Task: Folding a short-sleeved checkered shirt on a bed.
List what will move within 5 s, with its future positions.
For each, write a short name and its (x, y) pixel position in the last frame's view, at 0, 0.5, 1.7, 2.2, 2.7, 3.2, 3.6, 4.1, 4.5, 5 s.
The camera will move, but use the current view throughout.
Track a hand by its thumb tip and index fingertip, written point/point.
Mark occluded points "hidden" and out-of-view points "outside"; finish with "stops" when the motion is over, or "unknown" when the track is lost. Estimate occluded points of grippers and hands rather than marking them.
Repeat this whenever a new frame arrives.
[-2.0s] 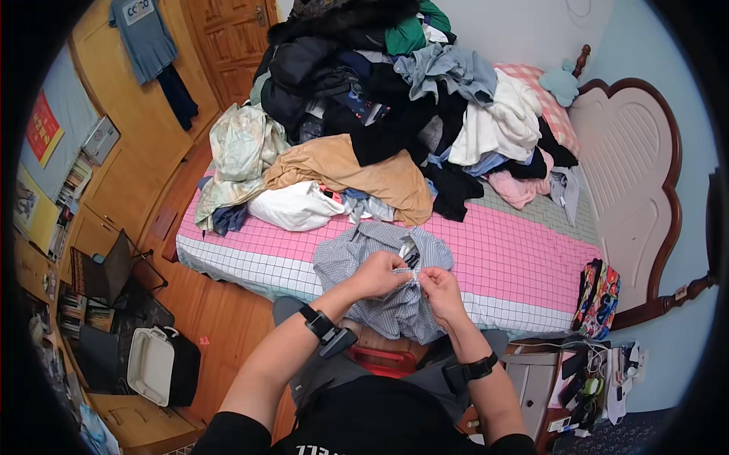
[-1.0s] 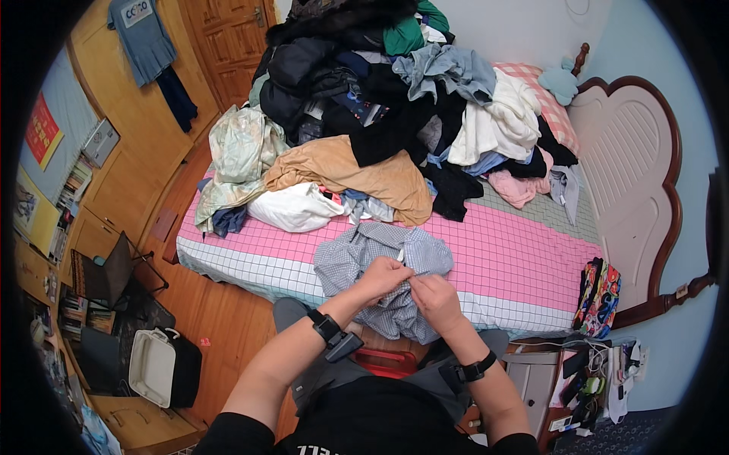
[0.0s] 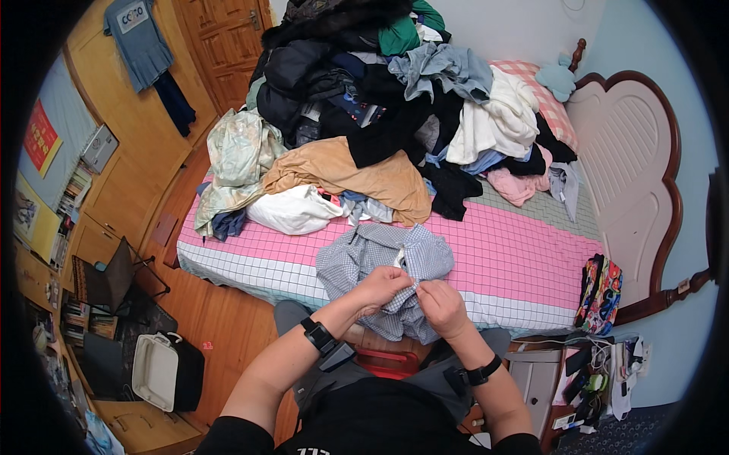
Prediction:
left hand: (411, 278)/(413, 284) (412, 281)/(412, 288) (415, 283)/(413, 287) (416, 281)/(416, 285) (421, 283)/(418, 289) (419, 285)/(411, 292) (424, 284)/(424, 293) (398, 293)/(390, 295) (414, 314)/(413, 304) (384, 266)/(379, 268)
right hand: (422, 295)/(420, 289) (423, 299)/(424, 296) (428, 289)/(430, 285) (430, 289)/(431, 285) (434, 291)/(432, 284) (431, 297)/(430, 290) (430, 295)/(430, 289) (456, 282)/(455, 282) (419, 267)/(431, 264) (454, 256)/(451, 258)

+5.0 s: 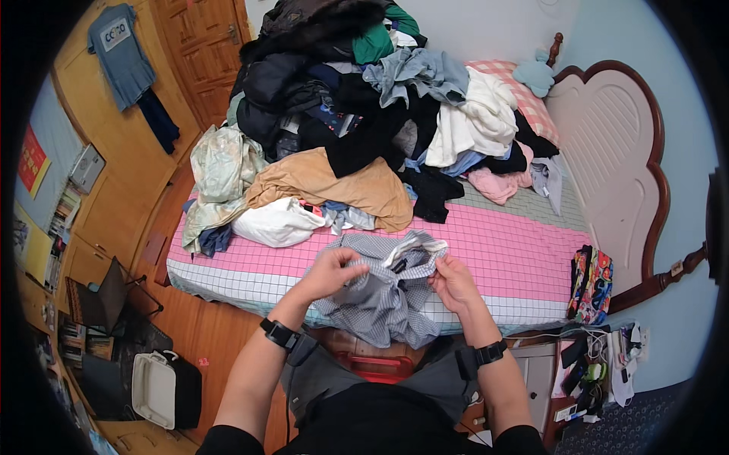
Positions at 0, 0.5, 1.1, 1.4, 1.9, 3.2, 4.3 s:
left hand: (366, 274)/(362, 276) (381, 283)/(383, 277) (387, 275)/(388, 266) (395, 278)/(393, 269) (394, 286)/(393, 276) (399, 287)/(393, 273) (403, 293)/(400, 283)
right hand: (436, 259)/(434, 261) (418, 263)/(411, 254) (401, 275)/(399, 272) (396, 279)/(393, 284) (405, 277)/(400, 281) (409, 282)/(407, 281) (411, 293)/(411, 286)

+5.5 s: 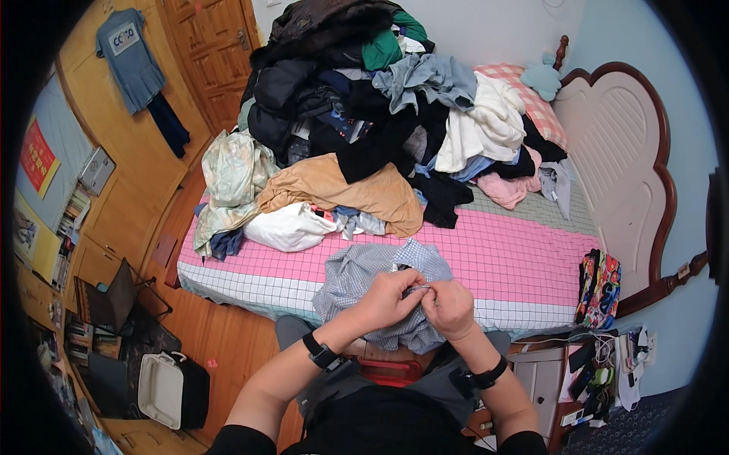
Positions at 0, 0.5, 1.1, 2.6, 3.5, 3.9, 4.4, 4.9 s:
checkered short-sleeved shirt: (382, 291) (374, 291) (387, 293) (401, 291) (397, 296) (385, 290) (378, 291) (383, 297)
left hand: (424, 291)/(423, 285) (413, 306)/(421, 297) (418, 326)/(415, 309) (371, 273)/(386, 272) (404, 281)/(396, 278) (362, 227)/(364, 216) (347, 219)/(354, 212) (368, 224)/(378, 214)
right hand: (428, 291)/(430, 282) (439, 281)/(442, 279) (443, 279)/(441, 268) (474, 233)/(462, 241) (438, 249)/(427, 256) (412, 266)/(407, 273) (410, 258)/(403, 262) (407, 254)/(414, 249)

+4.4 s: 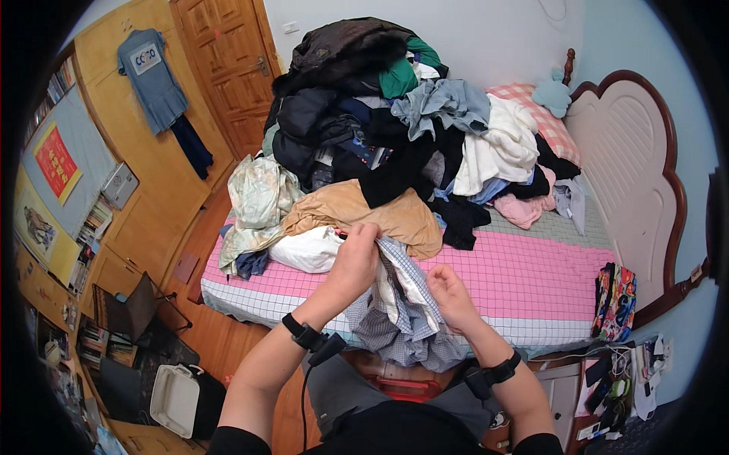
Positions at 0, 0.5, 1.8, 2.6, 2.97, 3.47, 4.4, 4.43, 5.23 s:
checkered short-sleeved shirt: (399, 309) (404, 314) (436, 238) (466, 130) (511, 182) (505, 195) (496, 178) (495, 181) (558, 235)
left hand: (371, 242)/(377, 235) (389, 246)/(399, 237) (372, 180)/(380, 175) outside (406, 108)/(400, 106) (431, 92)/(414, 66) (368, 94)/(385, 75) (371, 113)/(387, 97) (526, 314)/(509, 327)
right hand: (429, 278)/(422, 282) (427, 274)/(432, 270) (511, 165)/(510, 160) (613, 57)/(617, 46) (629, 129)/(625, 113) (651, 155)/(647, 147) (640, 130)/(639, 113) (642, 137)/(641, 118) (553, 111)/(546, 98)

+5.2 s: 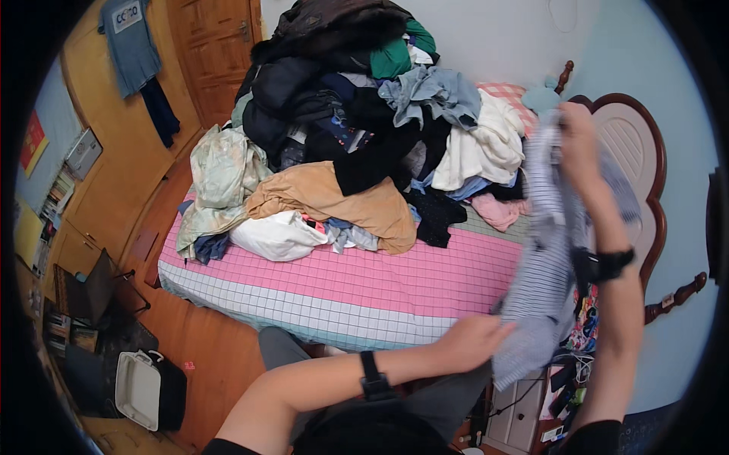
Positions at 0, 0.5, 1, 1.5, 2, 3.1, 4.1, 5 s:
checkered short-sleeved shirt: (547, 250) (392, 271) (391, 277) (397, 274) (410, 286) (445, 305) stops
tan jacket with blue and white panels: (333, 202) (333, 202) (333, 202) (333, 202) (333, 202) (333, 202) (259, 134) (260, 188)
neon pink and black garment: (313, 223) (313, 223) (313, 223) (313, 223) (313, 223) (313, 223) (313, 223) (333, 218)
left hand: (512, 330)/(491, 341) (326, 350)/(326, 362) (321, 337)/(326, 342) (331, 348)/(333, 349) (282, 319)/(292, 306) (379, 271)/(382, 254) (218, 103)/(224, 98) (309, 241)/(311, 229)
right hand: (565, 127)/(560, 112) (334, 300)/(328, 280) (470, 306)/(484, 294) (487, 301)/(496, 301) (556, 294)/(552, 294) (466, 300)/(490, 288) (448, 327)/(484, 310) (443, 325)/(479, 308)

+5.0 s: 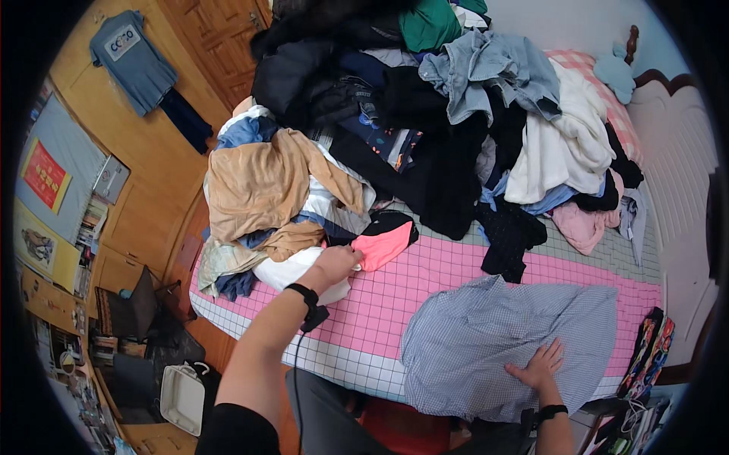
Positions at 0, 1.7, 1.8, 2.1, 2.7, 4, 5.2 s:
checkered short-sleeved shirt: (507, 347) (507, 347) (507, 347) (507, 347) (507, 347) (456, 322) (451, 339)
neon pink and black garment: (383, 240) (267, 161) stops
black speckled garment: (510, 239) (507, 242) (508, 242) (433, 135) (260, 166) (289, 168) (289, 168)
light blue shirt: (549, 200) (549, 200) (549, 200) (528, 172) (496, 198) stops
left hand: (352, 270)/(355, 255) (487, 244)/(500, 234) (487, 242)/(498, 233) (399, 145)/(417, 120) (263, 199)/(263, 187) (352, 352)/(338, 353) (326, 363)/(328, 367)

